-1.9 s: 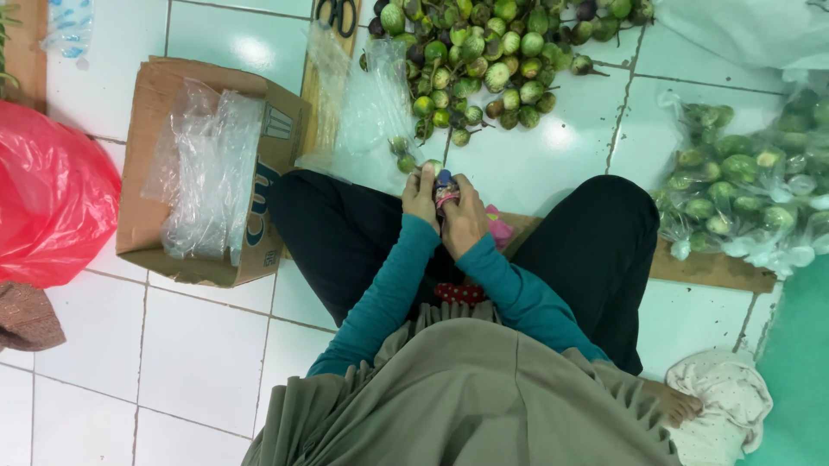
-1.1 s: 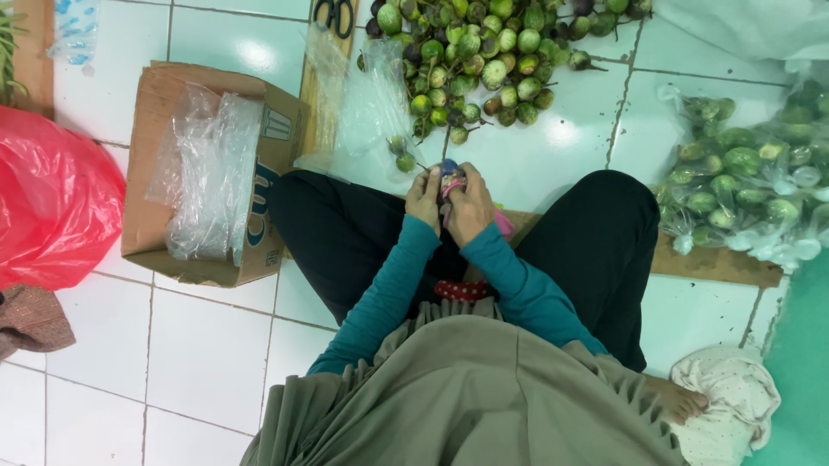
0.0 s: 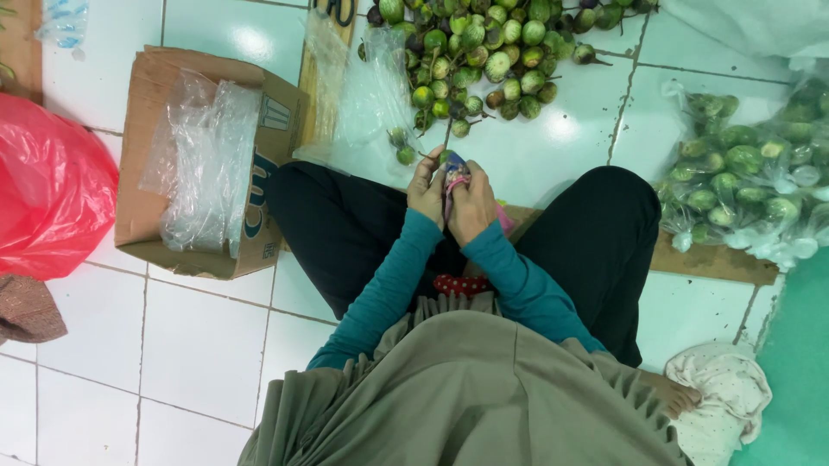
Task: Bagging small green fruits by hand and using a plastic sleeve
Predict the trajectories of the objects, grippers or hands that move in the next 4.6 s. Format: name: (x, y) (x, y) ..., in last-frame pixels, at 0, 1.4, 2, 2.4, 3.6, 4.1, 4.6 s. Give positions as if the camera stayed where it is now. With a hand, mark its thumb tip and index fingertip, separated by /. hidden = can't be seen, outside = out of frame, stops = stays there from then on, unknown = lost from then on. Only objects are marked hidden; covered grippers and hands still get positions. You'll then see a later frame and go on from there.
left hand: (444, 165)/(442, 147) (453, 176)/(447, 156) (450, 176)/(446, 151) (457, 179)/(449, 152) (442, 174)/(444, 152) (456, 179)/(449, 154) (451, 180)/(452, 159)

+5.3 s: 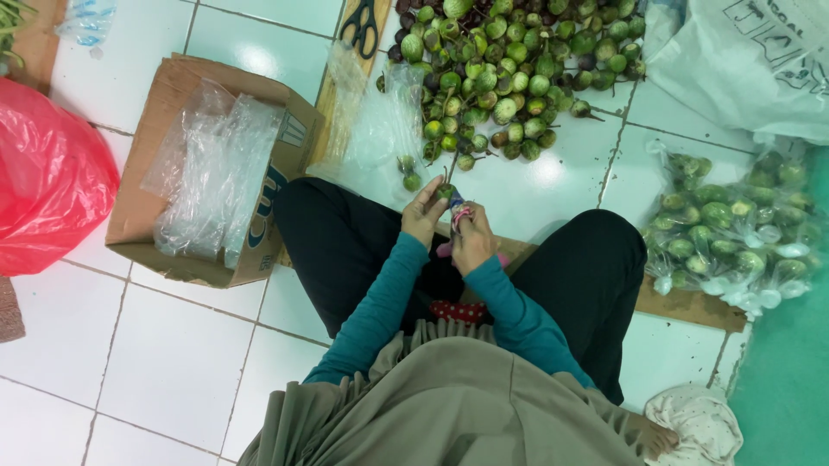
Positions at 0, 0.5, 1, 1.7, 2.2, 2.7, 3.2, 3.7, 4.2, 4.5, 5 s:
pink patterned cloth: (460, 225) (463, 218) (464, 220) (489, 232) (485, 223) (488, 232) (489, 231) (493, 227) (494, 229) (479, 203) (473, 204)
small round green fruit: (444, 192) (451, 196) (442, 200) (458, 205) (454, 212) (451, 217) (464, 203) (467, 194) (476, 192) (447, 170) hidden
clear plastic sleeve with green fruits: (407, 129) (407, 129) (407, 129) (407, 129) (407, 129) (407, 129) (407, 129) (408, 137) (421, 163) (427, 169) (426, 178)
left hand: (446, 198)/(443, 177) (449, 199)/(447, 184) (441, 194)/(446, 188) (455, 208)/(454, 185) (458, 215)/(447, 189) (445, 214)/(446, 195) (429, 162)/(437, 156) (394, 75)/(393, 66) (422, 170)/(415, 167) (425, 189)/(421, 186) (424, 189)/(420, 187)
right hand: (458, 224)/(455, 223) (463, 216)/(462, 214) (456, 219)/(460, 217) (500, 206)/(501, 210) (473, 199)/(475, 189) (473, 205)/(490, 206) (475, 198)/(486, 203) (478, 193)/(488, 201) (490, 201)/(495, 206) (457, 175)/(472, 176) (440, 175)/(466, 175)

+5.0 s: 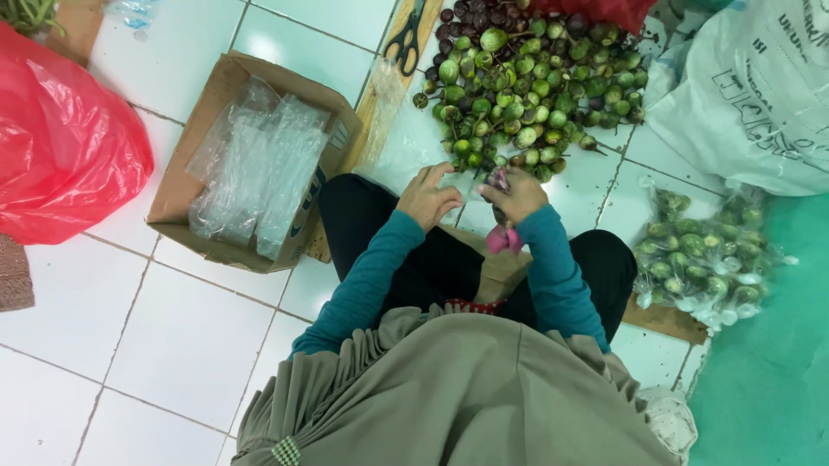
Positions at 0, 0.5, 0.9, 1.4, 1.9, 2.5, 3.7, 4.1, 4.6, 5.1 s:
pink patterned cloth: (501, 217) (498, 227) (570, 193) stops
clear plastic sleeve with green fruits: (460, 190) (466, 181) (466, 191) (466, 195) (465, 197) (456, 185) (448, 236) (452, 253) (457, 249) (458, 256)
left hand: (461, 201)/(457, 197) (459, 195)/(455, 193) (463, 190)/(459, 190) (455, 198)/(450, 197) (454, 199)/(449, 198) (447, 194)/(442, 166) (461, 268)/(475, 251) (461, 287)/(472, 273) (465, 278)/(473, 277) (470, 279)/(458, 292)
right hand: (475, 188)/(495, 191) (500, 213)/(514, 200) (476, 187)/(483, 183) (482, 198)/(487, 196) (482, 201)/(487, 196) (466, 195)/(475, 195) (448, 239)/(451, 235) (460, 215)/(471, 215) (449, 250)/(453, 235) (451, 249)/(456, 232)

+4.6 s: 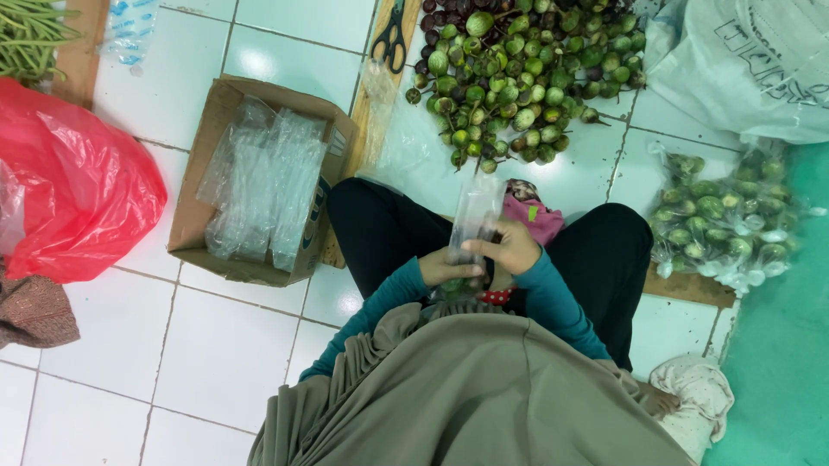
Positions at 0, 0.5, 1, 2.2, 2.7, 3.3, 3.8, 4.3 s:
clear plastic sleeve with green fruits: (470, 241) (473, 248) (488, 243) (489, 237) (483, 246) (469, 236) (456, 270) (468, 238)
left hand: (482, 270)/(489, 268) (486, 271)/(475, 285) (482, 243)/(497, 265) (484, 258)/(491, 263) (478, 254)/(474, 272) (465, 240)/(461, 259) (462, 249)/(443, 279) (474, 232)/(477, 220)
right hand: (462, 246)/(464, 230) (464, 245)/(466, 226) (508, 204)/(512, 201) (517, 194)/(517, 183) (480, 243)/(480, 235) (559, 190)/(563, 181) (478, 277)/(477, 269) (473, 213)/(474, 214)

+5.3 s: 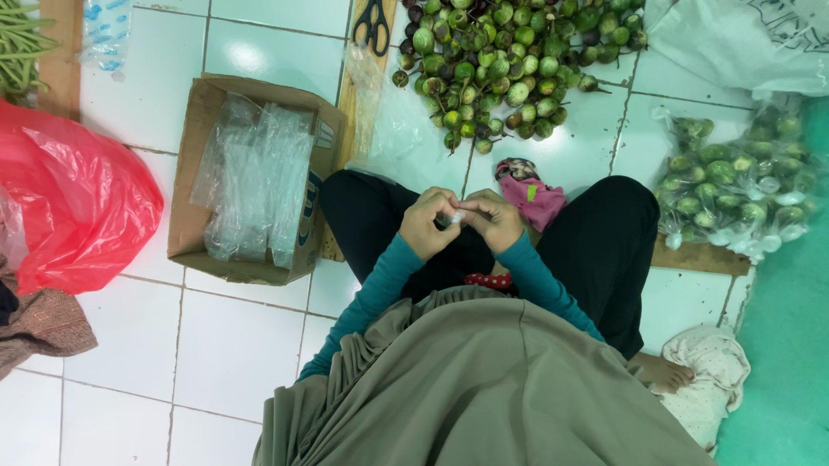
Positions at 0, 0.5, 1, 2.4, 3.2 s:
clear plastic sleeve with green fruits: (455, 220) (447, 216) (446, 216) (459, 224) (699, 162)
left hand: (462, 215)/(453, 217) (445, 206)/(442, 206) (444, 208)/(444, 205) (448, 201)/(447, 194) (679, 205)/(719, 167)
right hand: (457, 214)/(458, 205) (455, 212)/(446, 187) (451, 210)/(443, 192) (454, 203)/(454, 193) (711, 167)/(713, 157)

